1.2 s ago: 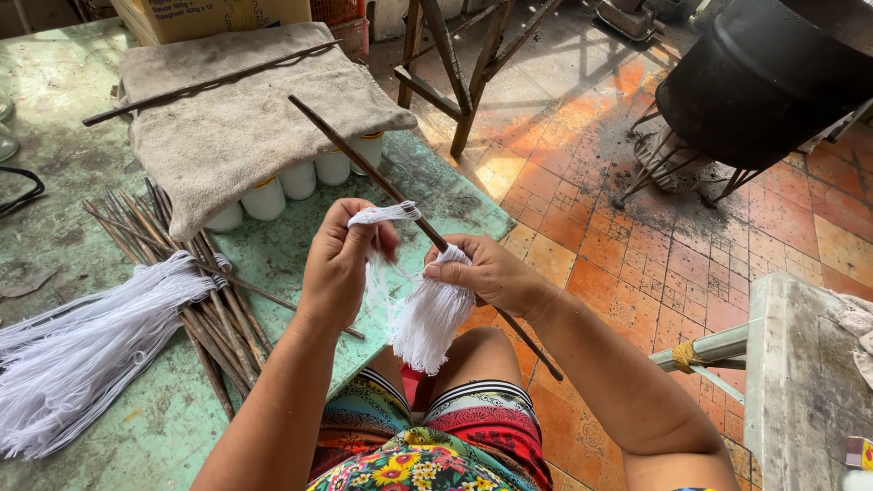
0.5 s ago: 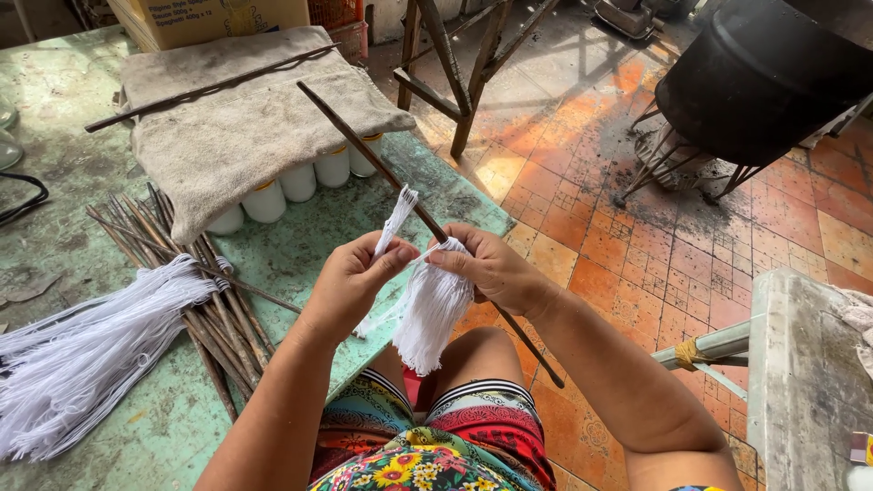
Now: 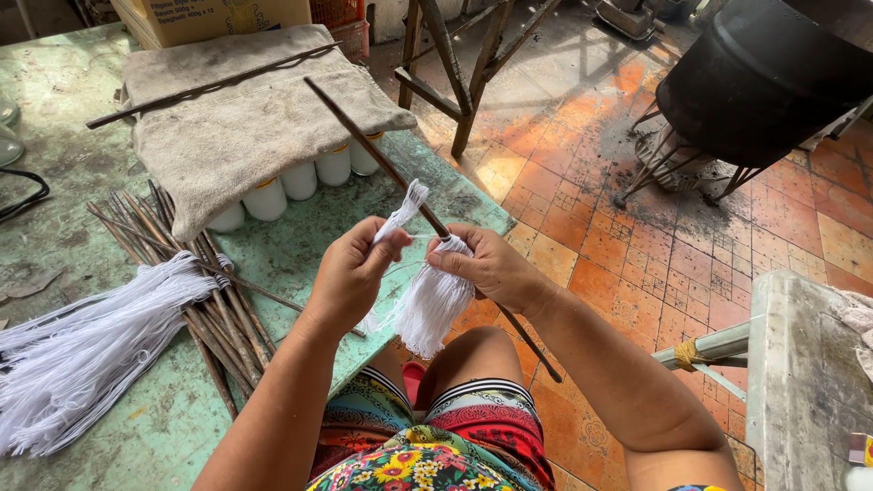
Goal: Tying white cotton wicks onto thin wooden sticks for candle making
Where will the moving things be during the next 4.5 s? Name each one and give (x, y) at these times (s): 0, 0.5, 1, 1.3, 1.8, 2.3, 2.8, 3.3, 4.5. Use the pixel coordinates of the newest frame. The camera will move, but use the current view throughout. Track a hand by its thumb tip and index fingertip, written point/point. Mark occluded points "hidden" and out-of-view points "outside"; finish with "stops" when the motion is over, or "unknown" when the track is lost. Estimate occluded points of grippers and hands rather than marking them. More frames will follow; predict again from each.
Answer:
dark pointed wooden stick: (434, 224) (433, 221) (431, 229) (432, 219) (431, 213) (491, 258) (403, 296) (406, 295) (441, 322)
thin wooden stick: (211, 86) (211, 86) (211, 86) (211, 86) (211, 86) (211, 86) (211, 86) (211, 86) (210, 173)
large bundle of white wicks: (434, 300) (432, 300) (432, 306) (437, 300) (435, 297) (447, 315) (390, 342) (407, 349) (425, 397)
small bunch of white wicks: (394, 222) (395, 228) (381, 225) (395, 233) (404, 232) (384, 217) (369, 263) (365, 287) (392, 296)
left hand: (400, 230)/(405, 243) (406, 247)/(402, 259) (384, 228)/(390, 246) (411, 236)/(409, 245) (426, 258)/(422, 257) (346, 251)/(356, 253) (352, 191)/(374, 224) (254, 122)/(262, 135) (86, 55)/(24, 108)
right hand: (428, 253)/(430, 255) (429, 253)/(430, 256) (430, 257)/(428, 256) (448, 248)/(439, 239) (431, 250)/(433, 246) (486, 217)/(474, 256) (393, 287)/(399, 305) (397, 272)/(389, 276) (445, 292)/(378, 263)

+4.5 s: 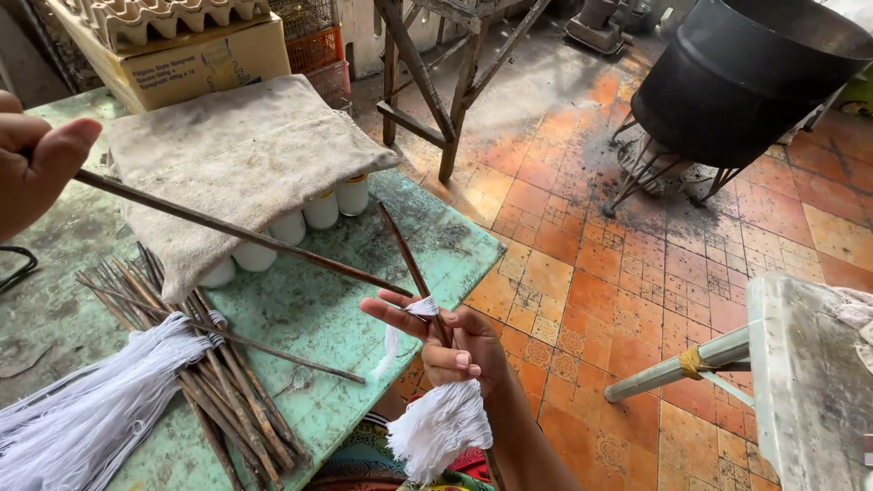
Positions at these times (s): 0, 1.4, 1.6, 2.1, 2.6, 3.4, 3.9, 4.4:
dark pointed wooden stick: (447, 349) (410, 370) (431, 363) (462, 343) (454, 351) (444, 353) (453, 346) (481, 325)
thin wooden stick: (211, 222) (394, 280) (394, 303) (292, 265) (204, 232) (271, 223) (245, 201) hidden
large bundle of white wicks: (439, 426) (424, 426) (447, 420) (474, 421) (461, 432) (456, 433) (469, 417) (479, 397)
small bunch of white wicks: (398, 327) (347, 289) (384, 308) (431, 281) (401, 320) (392, 318) (327, 195) hidden
left hand: (91, 126)/(34, 180) (327, 299)/(331, 309) (310, 306)/(318, 310) unknown
right hand: (449, 319)/(381, 296) (395, 336)/(371, 288) (421, 337)/(391, 273) (455, 336)/(430, 256) (448, 343)/(388, 297) (437, 351)/(377, 301) (444, 335)/(431, 264) (469, 315)/(449, 259)

